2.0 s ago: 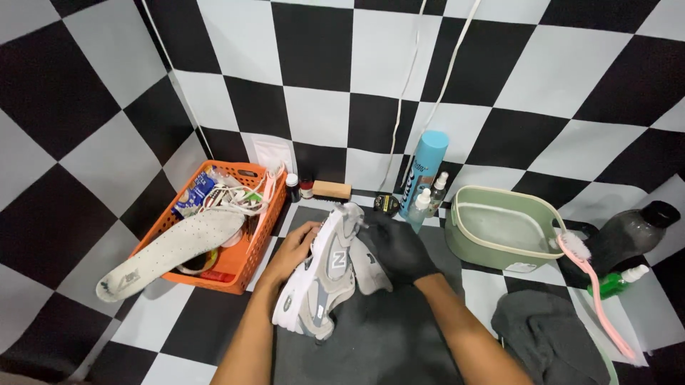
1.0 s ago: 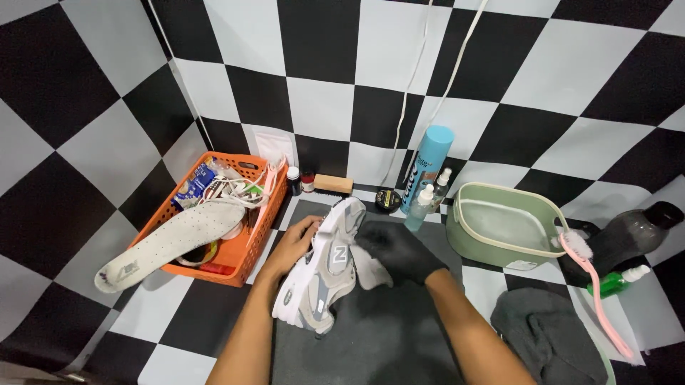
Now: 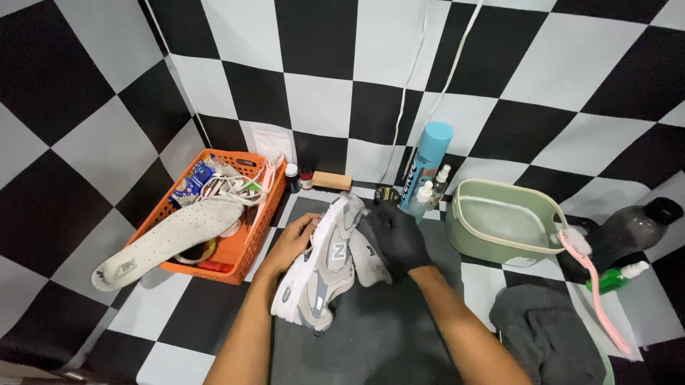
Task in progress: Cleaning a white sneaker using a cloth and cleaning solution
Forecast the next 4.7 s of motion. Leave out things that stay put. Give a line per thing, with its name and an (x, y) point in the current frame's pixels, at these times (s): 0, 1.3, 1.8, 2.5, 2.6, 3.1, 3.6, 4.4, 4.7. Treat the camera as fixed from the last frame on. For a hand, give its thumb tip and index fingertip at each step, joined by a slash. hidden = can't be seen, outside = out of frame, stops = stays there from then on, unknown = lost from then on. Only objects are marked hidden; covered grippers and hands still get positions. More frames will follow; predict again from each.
small black-handled cleaning brush: (365, 210) (363, 212) (355, 223) (363, 214) (350, 233) (363, 213) (361, 222) (357, 236) (358, 239)
right hand: (365, 220)/(364, 216) (367, 217)/(366, 215) (362, 225)/(362, 220) (368, 221)/(369, 217) (358, 229)/(357, 226) (361, 233)/(361, 218) (354, 233)/(353, 230) (353, 242)/(350, 239) (349, 244)/(349, 241)

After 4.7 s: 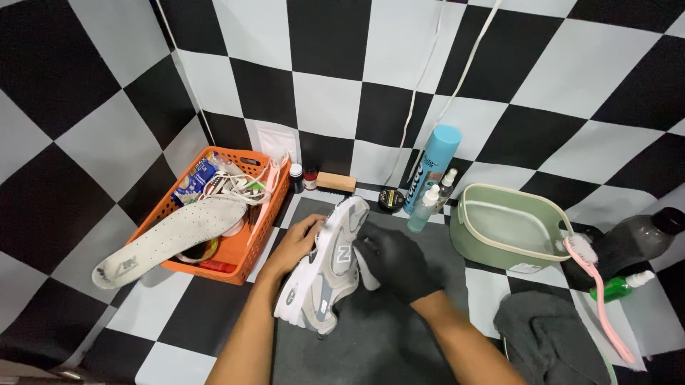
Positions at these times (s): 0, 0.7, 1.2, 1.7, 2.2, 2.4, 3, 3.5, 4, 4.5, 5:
small black-handled cleaning brush: (364, 241) (371, 235) (371, 215) (356, 237) (377, 209) (360, 223) (375, 209) (353, 233) (353, 232) (365, 217) (366, 231)
right hand: (355, 246)/(354, 242) (358, 235)/(360, 233) (366, 225)/(367, 227) (363, 232)/(363, 232) (380, 218)/(383, 216) (365, 225)/(365, 225) (381, 218)/(379, 218) (365, 230)/(365, 228) (360, 228)/(360, 229) (370, 227)/(369, 224) (363, 237)/(359, 236)

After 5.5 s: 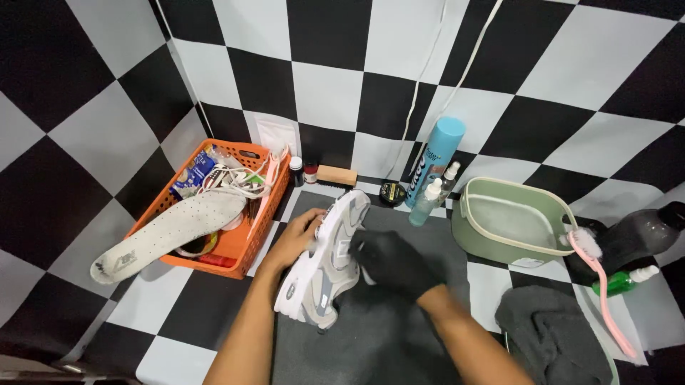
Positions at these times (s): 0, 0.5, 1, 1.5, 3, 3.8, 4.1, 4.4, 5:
small black-handled cleaning brush: (354, 246) (354, 265) (353, 271) (350, 266) (352, 271) (356, 265) (357, 262) (360, 246) (363, 226)
right hand: (353, 262)/(349, 257) (349, 271)/(345, 266) (347, 281)/(341, 266) (347, 271)/(336, 262) (346, 277)/(339, 266) (344, 271)/(343, 266) (349, 261)/(351, 263) (358, 258)/(354, 249) (365, 231)/(363, 225)

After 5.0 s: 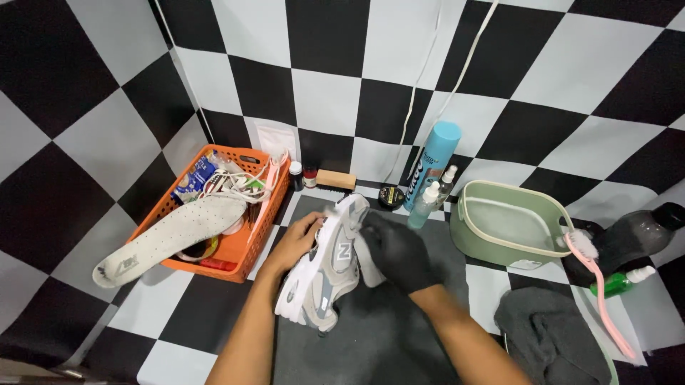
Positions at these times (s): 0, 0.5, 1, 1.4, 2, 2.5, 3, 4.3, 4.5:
small black-handled cleaning brush: (362, 229) (361, 243) (366, 226) (361, 235) (360, 223) (373, 210) (364, 220) (362, 223) (373, 212)
right hand: (364, 233)/(361, 227) (356, 239)/(355, 236) (365, 224)/(365, 224) (359, 230)/(357, 227) (363, 227)/(362, 221) (376, 220)/(373, 214) (369, 222)/(366, 215) (374, 222)/(369, 216) (382, 217)/(377, 212)

